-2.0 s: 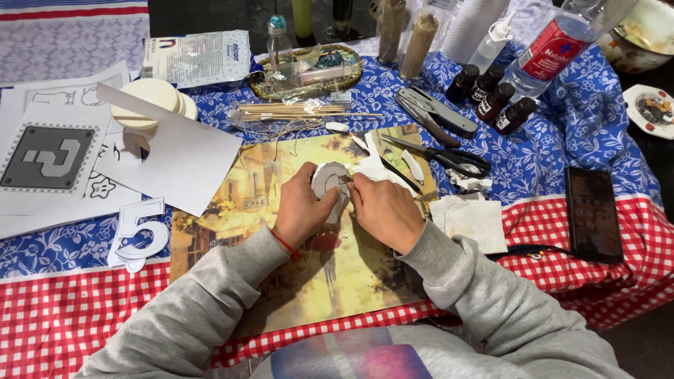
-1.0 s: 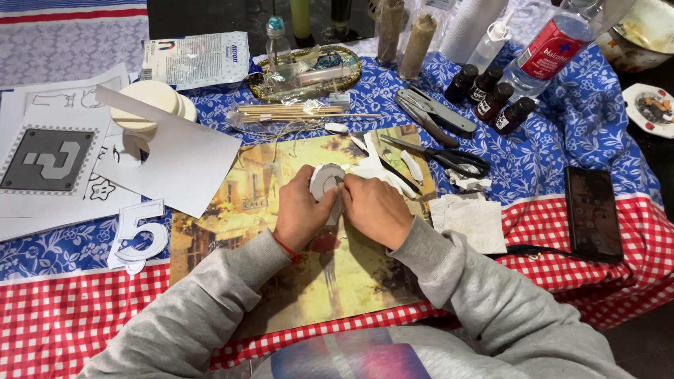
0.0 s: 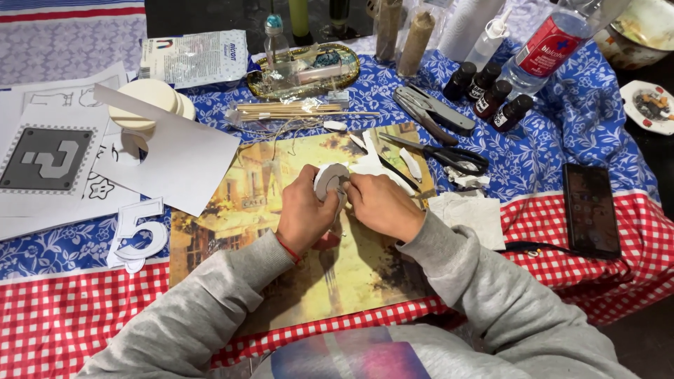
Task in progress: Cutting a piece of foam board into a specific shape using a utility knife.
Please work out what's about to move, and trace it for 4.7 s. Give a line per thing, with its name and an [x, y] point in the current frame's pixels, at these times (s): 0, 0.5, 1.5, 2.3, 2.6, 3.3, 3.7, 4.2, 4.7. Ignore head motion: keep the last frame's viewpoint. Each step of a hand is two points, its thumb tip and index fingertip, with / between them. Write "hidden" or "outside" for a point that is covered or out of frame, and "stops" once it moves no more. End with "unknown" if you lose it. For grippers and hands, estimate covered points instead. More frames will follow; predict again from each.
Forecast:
red-handled utility knife: [344, 181] [345, 185] [406, 204] [354, 181] [351, 184] [346, 186] [346, 186] [348, 188] [342, 185]
right hand: [347, 185]/[354, 192] [348, 189]/[354, 195] [361, 180]/[365, 174] [357, 191]/[367, 190] [357, 202]/[367, 197] stops

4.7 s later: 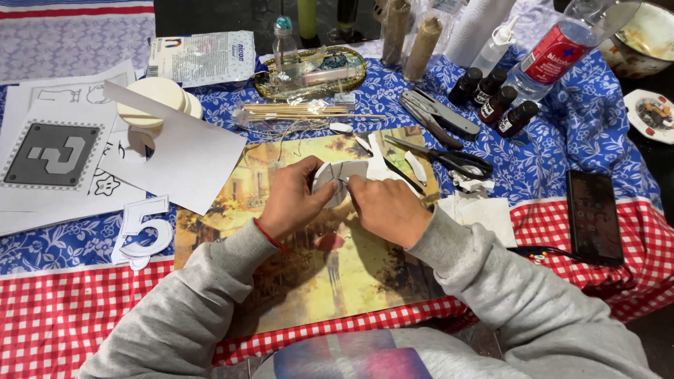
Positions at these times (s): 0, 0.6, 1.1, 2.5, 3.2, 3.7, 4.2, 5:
right hand: [363, 198]/[366, 193] [361, 199]/[366, 193] [355, 198]/[363, 194] [354, 206]/[356, 197] [353, 199]/[360, 198] [351, 196]/[361, 201] stops

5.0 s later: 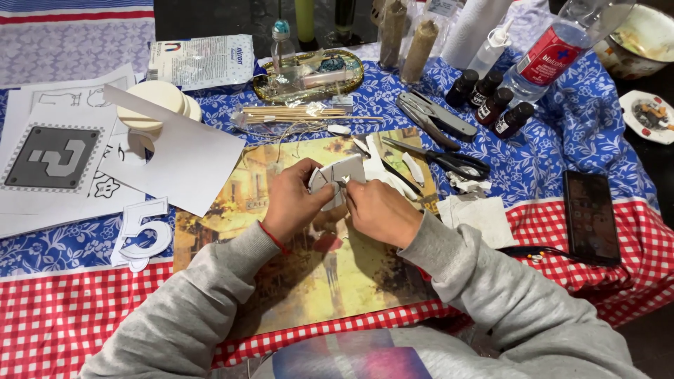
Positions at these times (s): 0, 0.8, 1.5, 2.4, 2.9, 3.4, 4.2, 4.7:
white foam board number 5 piece: [336, 178] [336, 173] [330, 173] [330, 169] [331, 171] [338, 164] [342, 168] [348, 169]
red-handled utility knife: [344, 185] [345, 186] [407, 265] [391, 263] [385, 191] [387, 224] [384, 221] [389, 219]
left hand: [329, 186]/[323, 175] [330, 185]/[322, 176] [323, 179]/[317, 171] [326, 182]/[319, 174] [327, 178]/[318, 167] [336, 182]/[326, 171] [342, 182]/[337, 164] [334, 172]/[346, 169]
right hand: [348, 196]/[356, 200] [349, 198]/[360, 203] [345, 195]/[352, 202] [340, 189]/[344, 197] [369, 140]/[374, 142] [347, 186]/[349, 176] [349, 182]/[343, 170] [357, 178]/[348, 173]

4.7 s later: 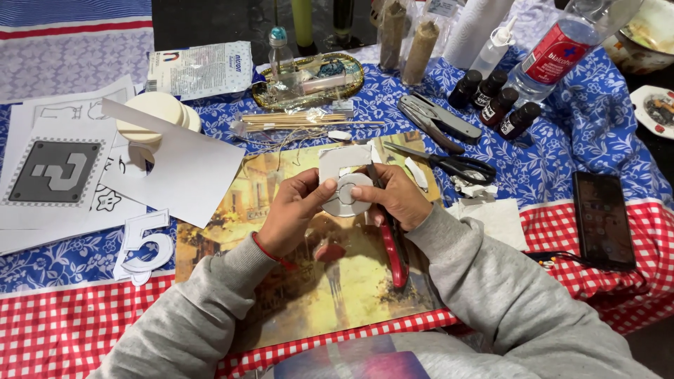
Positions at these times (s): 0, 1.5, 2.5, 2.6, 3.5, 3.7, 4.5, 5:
white foam board number 5 piece: [345, 180] [339, 180] [324, 197] [326, 200] [328, 211] [319, 200] [300, 184] [298, 181]
red-handled utility knife: [389, 230] [384, 222] [374, 218] [368, 224] [344, 277] [325, 274] [389, 196] [387, 202]
left hand: [331, 184]/[343, 180] [295, 162]/[303, 182] [328, 195]/[333, 185] [330, 199]/[336, 188] [332, 221]/[332, 180] [325, 208]/[322, 181] [307, 189]/[307, 166] [308, 187]/[310, 160]
right hand: [354, 190]/[346, 184] [356, 183]/[353, 182] [408, 150]/[383, 174] [413, 159]/[372, 179] [359, 298]/[334, 272] [344, 293]/[324, 262] [400, 186]/[388, 182] [387, 214]/[376, 155]

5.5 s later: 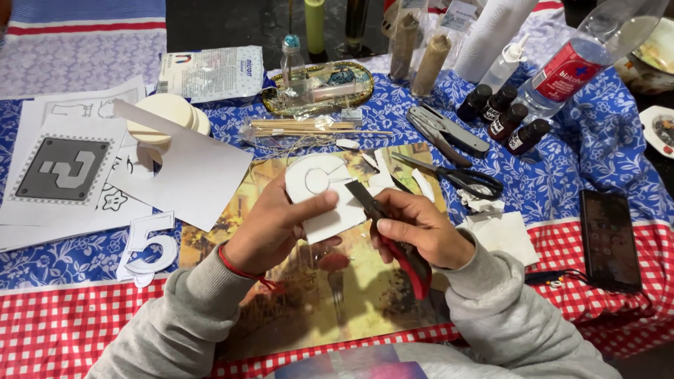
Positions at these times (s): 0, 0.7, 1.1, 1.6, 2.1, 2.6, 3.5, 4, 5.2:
white foam board number 5 piece: [321, 193] [324, 180] [329, 183] [329, 183] [330, 183] [328, 183] [323, 179] [317, 176] [326, 183]
red-handled utility knife: [394, 240] [380, 230] [380, 228] [379, 228] [379, 228] [379, 231] [373, 233] [372, 238] [400, 223]
left hand: [327, 187]/[334, 171] [333, 198]/[331, 174] [333, 200]/[332, 176] [333, 198]/[332, 176] [333, 199]/[334, 177] [330, 197]/[331, 178] [326, 191]/[326, 174] [319, 186]/[320, 171] [334, 197]/[327, 178]
right hand: [382, 222]/[375, 223] [371, 217]/[369, 239] [369, 213]/[370, 238] [368, 214]/[368, 240] [367, 213]/[370, 240] [366, 215]/[371, 243] [360, 218]/[369, 248] [360, 226]/[371, 252] [369, 215]/[370, 204]

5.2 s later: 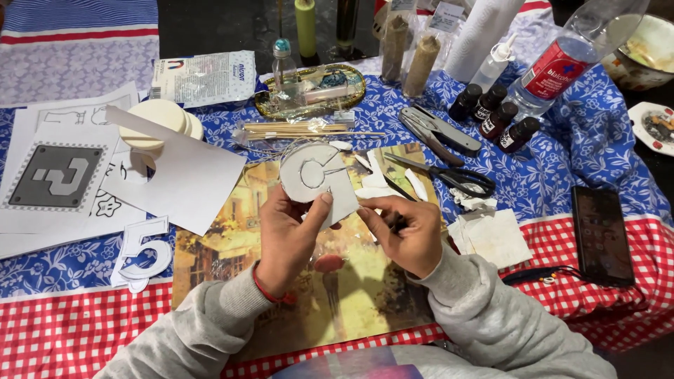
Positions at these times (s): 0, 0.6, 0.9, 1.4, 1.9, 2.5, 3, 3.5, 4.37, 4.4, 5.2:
white foam board number 5 piece: [319, 182] [319, 181] [319, 182] [320, 182] [322, 183] [320, 179] [330, 187] [331, 196] [317, 224] [313, 223] [304, 225]
red-handled utility knife: [394, 221] [394, 221] [396, 222] [395, 224] [394, 226] [399, 215] [402, 221] [397, 231] [379, 215] [374, 212] [366, 231]
left hand: [327, 195]/[320, 177] [325, 193]/[322, 179] [326, 194]/[323, 178] [327, 193]/[323, 177] [328, 195]/[326, 179] [328, 192]/[326, 177] [349, 215]/[341, 192] [330, 211]/[340, 182] [331, 227]/[328, 219] [329, 225]/[325, 219] [325, 220]/[319, 217]
right hand: [362, 213]/[363, 202] [362, 215]/[361, 204] [366, 214]/[366, 202] [365, 213]/[364, 204] [360, 217]/[362, 199] [368, 208]/[370, 203] [377, 200]/[374, 198] [370, 210]/[373, 221] [360, 226]/[357, 221] [363, 222]/[358, 218] [357, 224]/[371, 235]

